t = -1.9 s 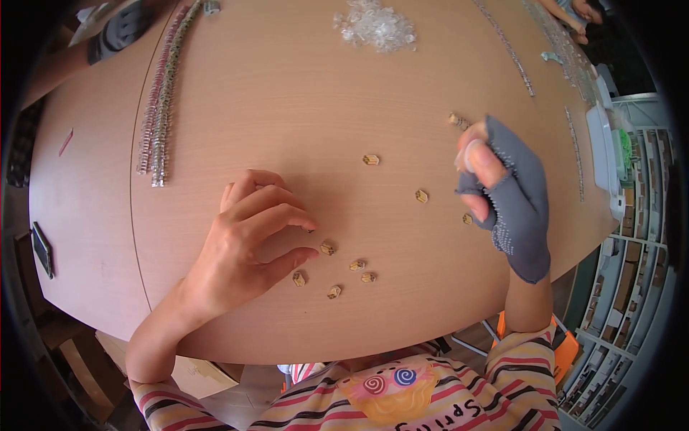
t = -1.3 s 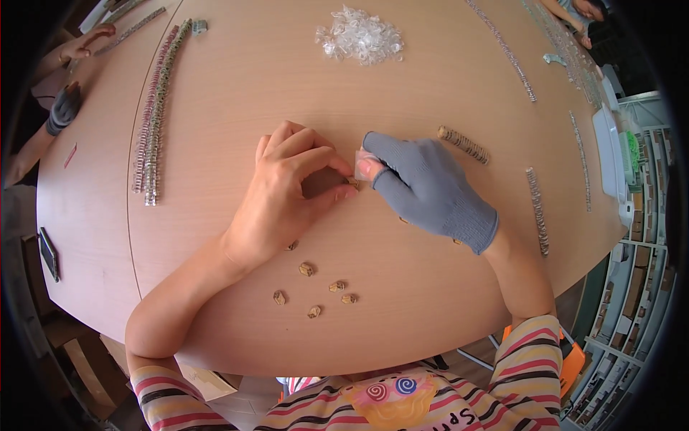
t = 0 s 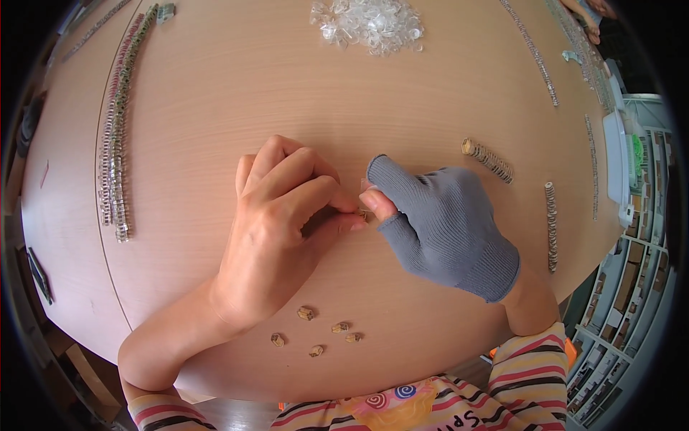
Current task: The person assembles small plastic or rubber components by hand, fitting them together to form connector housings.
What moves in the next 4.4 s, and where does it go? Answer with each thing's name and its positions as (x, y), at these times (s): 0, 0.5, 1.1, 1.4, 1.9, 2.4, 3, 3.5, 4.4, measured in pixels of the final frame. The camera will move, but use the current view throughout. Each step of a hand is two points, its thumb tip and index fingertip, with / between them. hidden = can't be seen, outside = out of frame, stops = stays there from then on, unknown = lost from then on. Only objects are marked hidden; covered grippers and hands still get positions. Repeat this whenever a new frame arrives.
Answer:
clear round plastic piece with red mark: (368, 195) (368, 199) (360, 203) (366, 197) (356, 209) (352, 205) (433, 229) (425, 232) (435, 232)
small gold component: (428, 273) (428, 273) (428, 273) (428, 273) (428, 273) (428, 273) (428, 273) (433, 261) (426, 259)
small gold component: (364, 215) (362, 220) (369, 224) (369, 221) (368, 225) (368, 229) hidden hidden hidden
left hand: (344, 225)/(340, 210) (341, 232)/(334, 216) (347, 227)/(338, 218) (340, 229)/(337, 217) (347, 232)/(342, 220) (340, 230)/(335, 217) (379, 262)/(404, 235) (388, 257)/(401, 240) (381, 263)/(384, 246)
right hand: (363, 205)/(381, 195) (365, 201)/(383, 197) (360, 214)/(382, 202) (363, 204)/(384, 198) (356, 216)/(381, 210) (356, 215)/(373, 204) (433, 223)/(439, 224) (421, 231)/(432, 228) (426, 231)/(439, 227)

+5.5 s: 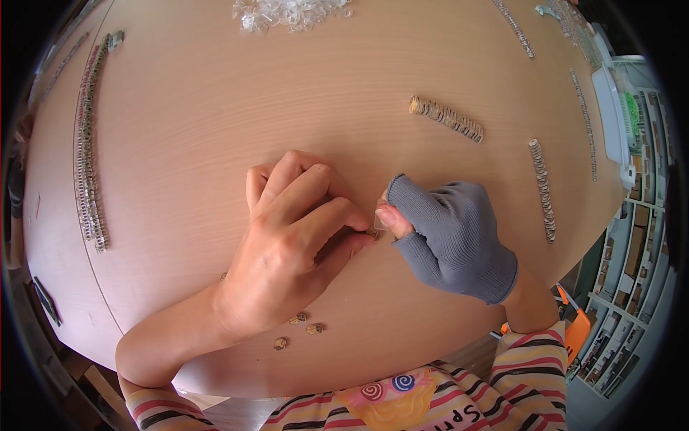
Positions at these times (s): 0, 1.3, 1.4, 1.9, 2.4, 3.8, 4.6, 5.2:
clear round plastic piece with red mark: (383, 219) (382, 223) (382, 224) (380, 223) (381, 226) (442, 232) (442, 235) (433, 237)
left hand: (351, 247)/(355, 229) (350, 253)/(352, 233) (351, 254)/(353, 234) (349, 252)/(351, 232) (351, 254)/(352, 234) (410, 253)/(420, 238) (410, 253)/(416, 243) (408, 254)/(413, 241)
right hand: (376, 222)/(393, 212) (382, 218)/(394, 215) (381, 218)/(394, 215) (381, 219)/(396, 218) (377, 221)/(395, 220) (440, 226)/(455, 229) (436, 229)/(452, 230) (430, 229)/(447, 232)

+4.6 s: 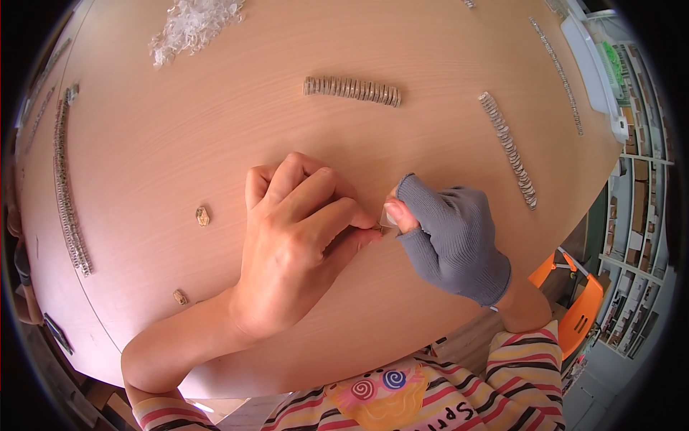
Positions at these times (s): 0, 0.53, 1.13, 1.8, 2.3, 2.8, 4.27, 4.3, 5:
clear round plastic piece with red mark: (390, 215) (380, 219) (383, 218) (381, 173) (308, 153) (279, 172) (278, 204) stops
small gold component: (384, 230) (381, 232) (382, 231) (368, 207) (278, 183) (223, 197) (251, 223) (252, 224) (261, 209)
left hand: (360, 240)/(359, 228) (359, 241)/(356, 227) (363, 238)/(358, 225) (358, 212)/(353, 206) (270, 184)/(263, 170) (205, 202)/(211, 189) (227, 223)/(277, 207) (231, 224)/(281, 210) (241, 204)/(285, 206)
right hand: (382, 210)/(402, 208) (375, 211)/(397, 211) (377, 211)/(400, 208) (385, 164)/(391, 172) (303, 164)/(314, 148) (279, 174)/(273, 151) (285, 240)/(271, 235) (285, 240)/(273, 236) (290, 227)/(304, 235)

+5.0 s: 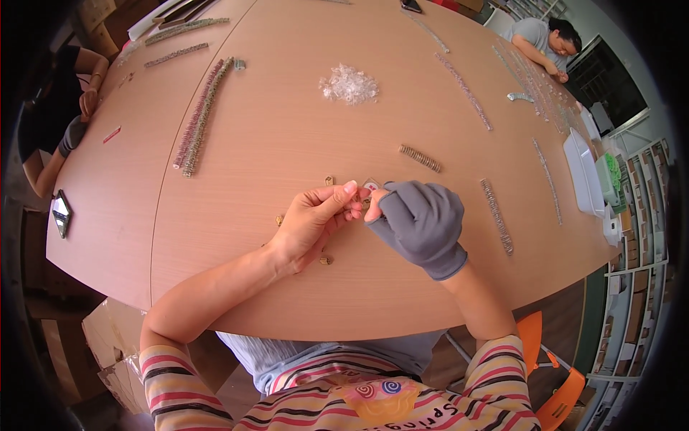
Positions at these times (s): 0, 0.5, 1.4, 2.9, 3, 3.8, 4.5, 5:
small gold component: (358, 190) (361, 187) (349, 181) hidden hidden hidden (338, 208) hidden
small gold component: hidden hidden (367, 207) (367, 199) (365, 199) (361, 199) (349, 191) (361, 196)
left hand: (349, 183)/(366, 198) (349, 183)/(369, 202) (336, 175)/(354, 177) (338, 175)/(357, 177) (340, 175)/(361, 180) (349, 198)/(359, 192) (335, 181)/(357, 196) (351, 187)/(364, 206)
right hand: (368, 205)/(379, 204) (370, 202)/(365, 186) (381, 197)/(400, 200) (371, 209)/(372, 198) (370, 209)/(372, 197) (370, 211)/(375, 205) (370, 203)/(375, 190) (365, 216)/(371, 208)

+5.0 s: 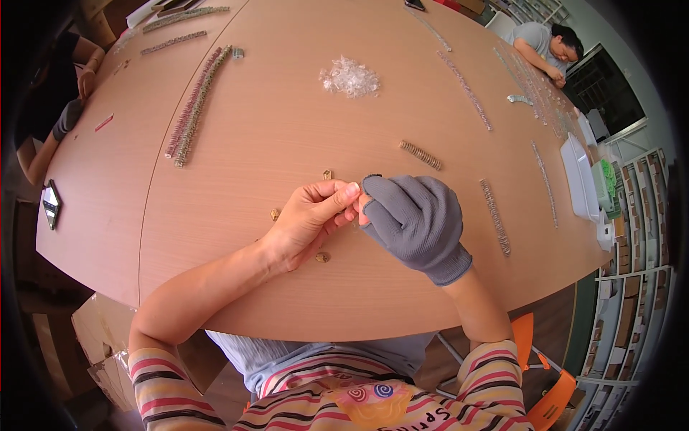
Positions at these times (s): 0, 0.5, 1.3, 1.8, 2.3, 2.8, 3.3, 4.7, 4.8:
small gold component: hidden hidden hidden hidden (271, 144) (318, 175) hidden hidden hidden
small gold component: (328, 175) (328, 175) (328, 175) (328, 175) (328, 175) (342, 155) (337, 157) hidden hidden
left hand: (349, 182)/(361, 202) (351, 183)/(370, 199) (355, 184)/(371, 198) (356, 180)/(370, 200) (276, 123)/(291, 121) (324, 144)/(353, 147) (326, 149)/(349, 161) (270, 114)/(281, 106) (275, 116)/(286, 106)
right hand: (362, 212)/(370, 204) (372, 209)/(380, 196) (373, 208)/(367, 192) (369, 200)/(381, 191) (355, 192)/(355, 182) (341, 167)/(347, 150) (344, 170)/(347, 161) (295, 209)/(282, 204) (295, 212)/(285, 206)

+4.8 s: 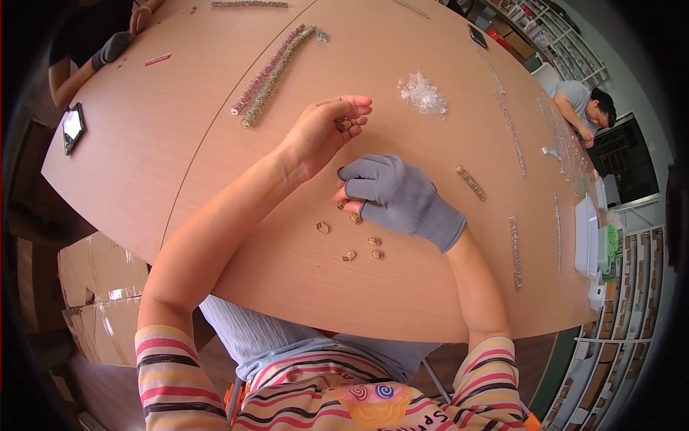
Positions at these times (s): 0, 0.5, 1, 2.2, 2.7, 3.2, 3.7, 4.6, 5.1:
clear round plastic piece with red mark: hidden hidden hidden (438, 184) (429, 198) hidden hidden hidden hidden
small gold component: (341, 204) (400, 149) (407, 142) hidden hidden hidden hidden hidden hidden
small gold component: (323, 227) (323, 227) (323, 227) (323, 227) (333, 222) (414, 152) (408, 139) (409, 139) (404, 133)
left hand: (353, 110)/(365, 104) (390, 126)/(414, 156) (396, 135)/(407, 155) (358, 109)/(372, 110) (365, 106)/(381, 105) (403, 140)/(422, 155) (397, 135)/(413, 141) (396, 131)/(408, 135) (395, 131)/(400, 135)
right hand: (351, 206)/(343, 198) (399, 157)/(407, 145) (408, 153)/(414, 149) (418, 189)/(430, 183) (346, 228)/(342, 212) (409, 161)/(422, 149) (407, 150)/(420, 147) (410, 148)/(421, 144) (398, 147)/(408, 148)

